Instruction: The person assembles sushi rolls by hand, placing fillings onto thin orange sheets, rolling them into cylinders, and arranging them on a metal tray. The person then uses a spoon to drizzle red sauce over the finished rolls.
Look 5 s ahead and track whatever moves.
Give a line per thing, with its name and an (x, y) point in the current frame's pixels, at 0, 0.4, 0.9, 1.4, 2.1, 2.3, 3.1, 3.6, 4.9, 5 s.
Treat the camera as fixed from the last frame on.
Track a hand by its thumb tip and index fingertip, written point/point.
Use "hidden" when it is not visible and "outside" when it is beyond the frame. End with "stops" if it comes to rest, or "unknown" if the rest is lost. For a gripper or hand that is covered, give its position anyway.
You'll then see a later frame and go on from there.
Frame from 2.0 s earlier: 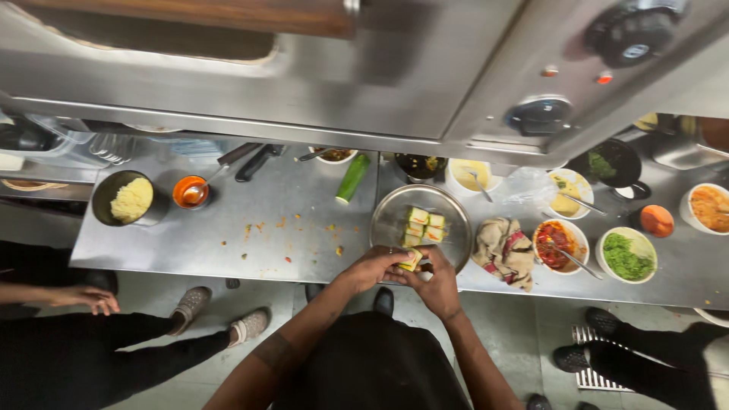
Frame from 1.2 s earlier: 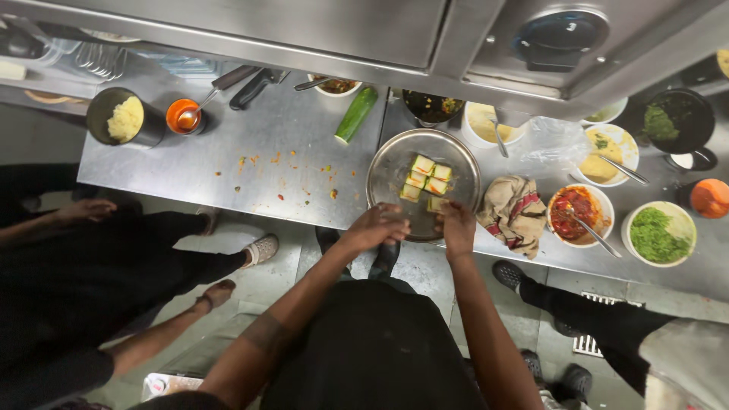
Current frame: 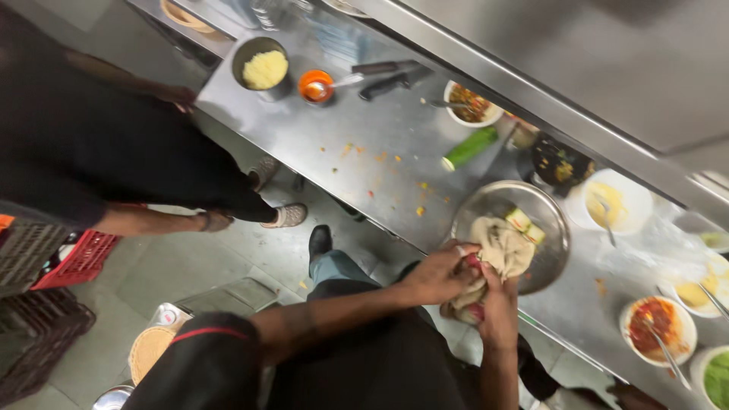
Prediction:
beige cloth with red stripes: (492, 260) (399, 126) (422, 260) (439, 146) (448, 276) (440, 220) (638, 297) (648, 302) stops
round metal tray: (511, 237) (511, 237) (511, 237) (511, 237) (511, 237) (511, 237) (546, 237) (532, 230) stops
small cup of orange-red sauce: (316, 87) (316, 87) (316, 87) (316, 87) (316, 87) (316, 87) (316, 87) (316, 87) (413, 154) (427, 164)
metal spoon: (335, 84) (335, 84) (335, 84) (335, 84) (335, 84) (335, 84) (335, 84) (335, 84) (429, 133) (444, 142)
left hand: (479, 273)/(482, 243) (292, 223)/(284, 206) (277, 206)/(278, 201) (301, 193)/(307, 186) (342, 197)/(353, 185) (436, 245)/(453, 200) (498, 228)/(484, 225) (479, 218)/(465, 218) (415, 181)/(414, 146) (427, 191)/(426, 149)
right hand: (489, 264)/(493, 247) (369, 131)/(372, 118) (423, 254)/(420, 252) (430, 162)/(429, 152) (455, 281)/(462, 264) (453, 229)/(453, 222) (630, 281)/(652, 277) (570, 266)/(591, 273) (520, 245)/(523, 238) (505, 223)/(509, 215)

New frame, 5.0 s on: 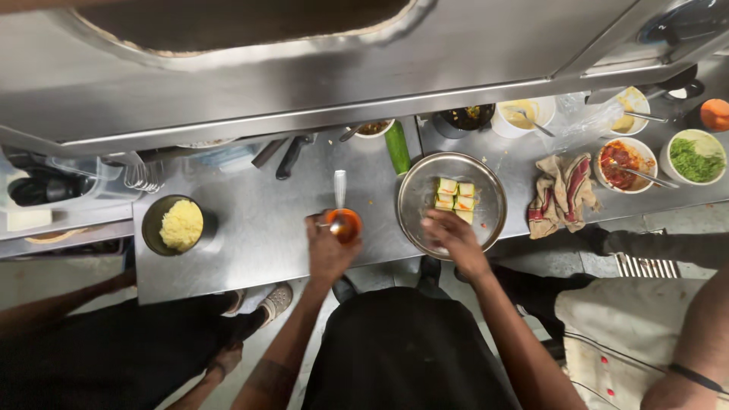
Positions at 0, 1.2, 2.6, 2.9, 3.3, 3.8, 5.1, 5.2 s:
small cup of orange-red sauce: (342, 225) (423, 233) (415, 229) (435, 224) (417, 232) (400, 241) (419, 248) (423, 246)
metal spoon: (339, 199) (456, 221) (487, 202) (467, 222) (509, 192) (518, 197) (507, 227) (509, 227)
left hand: (360, 245)/(332, 215) (427, 257)/(415, 207) (422, 254)/(403, 207) (437, 249)/(428, 197) (426, 253)/(404, 208) (411, 263)/(387, 220) (425, 268)/(405, 222) (427, 268)/(409, 221)
right hand: (431, 227)/(430, 214) (461, 218)/(456, 217) (503, 200)/(496, 196) (474, 216)/(469, 214) (522, 188)/(515, 188) (533, 194)/(528, 193) (520, 226)/(514, 221) (520, 227)/(513, 222)

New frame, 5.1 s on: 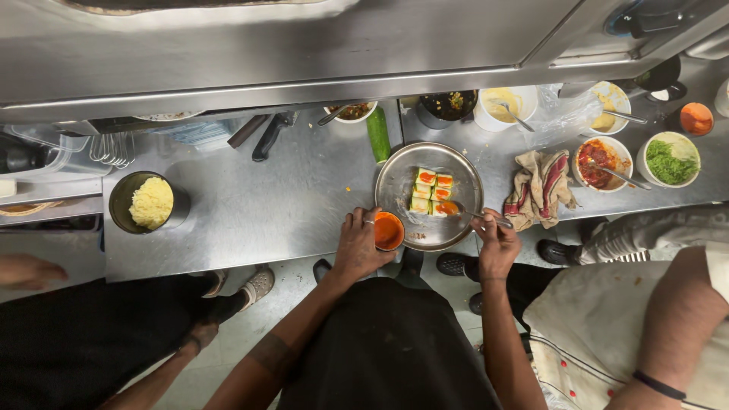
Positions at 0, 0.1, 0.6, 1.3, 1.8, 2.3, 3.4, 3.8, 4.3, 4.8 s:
beige cloth with red stripes: (539, 188) (539, 188) (539, 188) (539, 188) (539, 188) (539, 188) (539, 188) (582, 171) (596, 159) (606, 151)
small cup of orange-red sauce: (386, 231) (390, 230) (395, 226) (358, 238) (359, 231) (364, 216) (303, 194) stops
metal spoon: (475, 215) (476, 215) (434, 222) (467, 204) (464, 195) (386, 219) (316, 183) stops
left hand: (394, 253)/(377, 205) (396, 253)/(381, 205) (402, 249)/(389, 200) (371, 260)/(349, 216) (374, 253)/(351, 210) (373, 240)/(351, 197) (324, 227)/(275, 212) (340, 256)/(291, 239) (374, 267)/(354, 254) (375, 274)/(359, 250)
right hand: (491, 216)/(487, 211) (491, 217)/(485, 212) (451, 212)/(444, 216) (484, 199)/(479, 197) (479, 192)/(476, 187) (392, 221)/(392, 209) outside (536, 185)/(548, 192) (542, 202)/(546, 206) (537, 209)/(551, 211)

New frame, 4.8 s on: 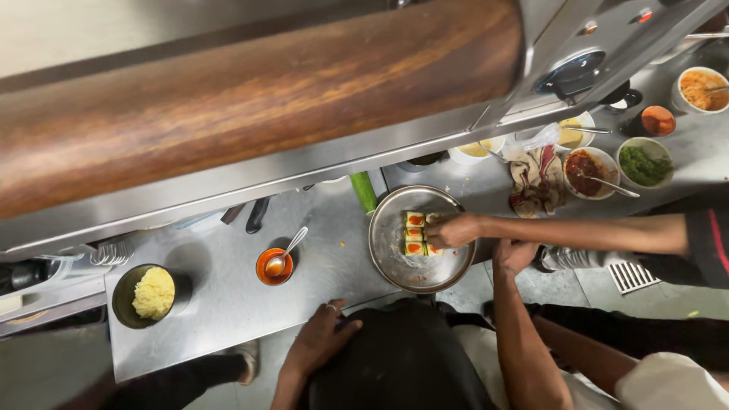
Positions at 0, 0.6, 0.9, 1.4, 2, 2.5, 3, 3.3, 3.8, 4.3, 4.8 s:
left hand: (358, 325)/(341, 301) (362, 320)/(348, 298) (367, 315)/(353, 292) (374, 312)/(364, 290) (383, 331)/(376, 307) (404, 332)/(396, 306) (380, 320)/(372, 292) (350, 341)/(343, 317) (365, 333)/(353, 313) (421, 303)/(408, 284) (458, 221)/(461, 222)
right hand: (509, 225)/(524, 224) (484, 225)/(490, 222) (438, 231)/(442, 216) (432, 224)/(437, 210) (504, 234)/(510, 228) (521, 260)/(520, 259) (498, 258)/(506, 248) (458, 228)/(487, 199) (466, 215)/(481, 212) (486, 218)/(481, 216) (509, 214)/(507, 210)

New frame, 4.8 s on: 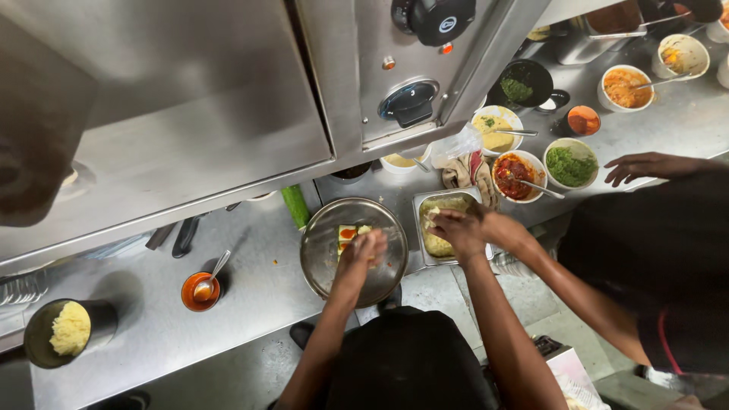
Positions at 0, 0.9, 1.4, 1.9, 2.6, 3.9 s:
clump of grated cheese: (433, 213) hidden hidden hidden hidden (351, 228)
left hand: (370, 234)/(381, 231) (406, 183)/(450, 173) (404, 182)/(440, 161) (409, 191)/(422, 162) (346, 237)/(372, 207) (226, 327)/(252, 307)
right hand: (437, 217)/(438, 213) (441, 242)/(430, 217) (419, 264)/(433, 210) (410, 269)/(427, 213) (341, 324)/(367, 264) (335, 247)/(335, 234)

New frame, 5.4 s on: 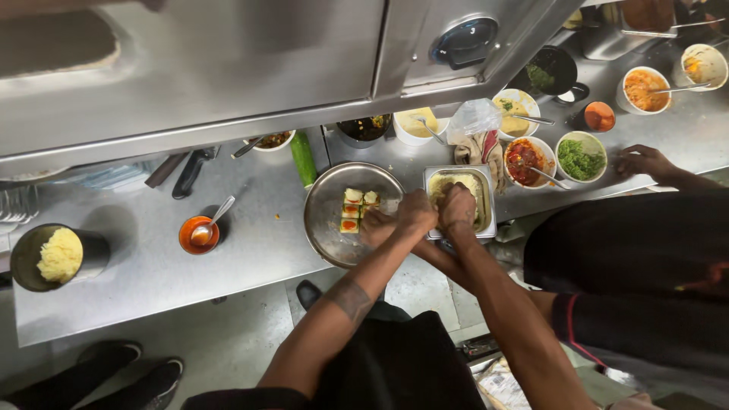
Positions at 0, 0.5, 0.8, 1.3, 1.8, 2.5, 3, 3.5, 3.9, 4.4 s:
clump of grated cheese: hidden hidden hidden (463, 200) hidden hidden hidden (464, 203) (449, 200) (429, 197)
left hand: (433, 203)/(424, 201) (434, 200)/(423, 188) (436, 199)/(427, 189) (427, 177)/(433, 178) (448, 171)/(485, 185) (454, 161)/(488, 163) (459, 167)/(489, 168) (459, 160)/(488, 155) (443, 161)/(469, 151) (418, 158)/(448, 148)
right hand: (438, 198)/(445, 193) (441, 212)/(438, 206) (441, 213)/(442, 208) (471, 198)/(466, 191) (466, 212)/(462, 204) (469, 206)/(469, 195) (474, 206)/(473, 195) (469, 210)/(467, 190) (483, 198)/(481, 188) (485, 182)/(493, 182)

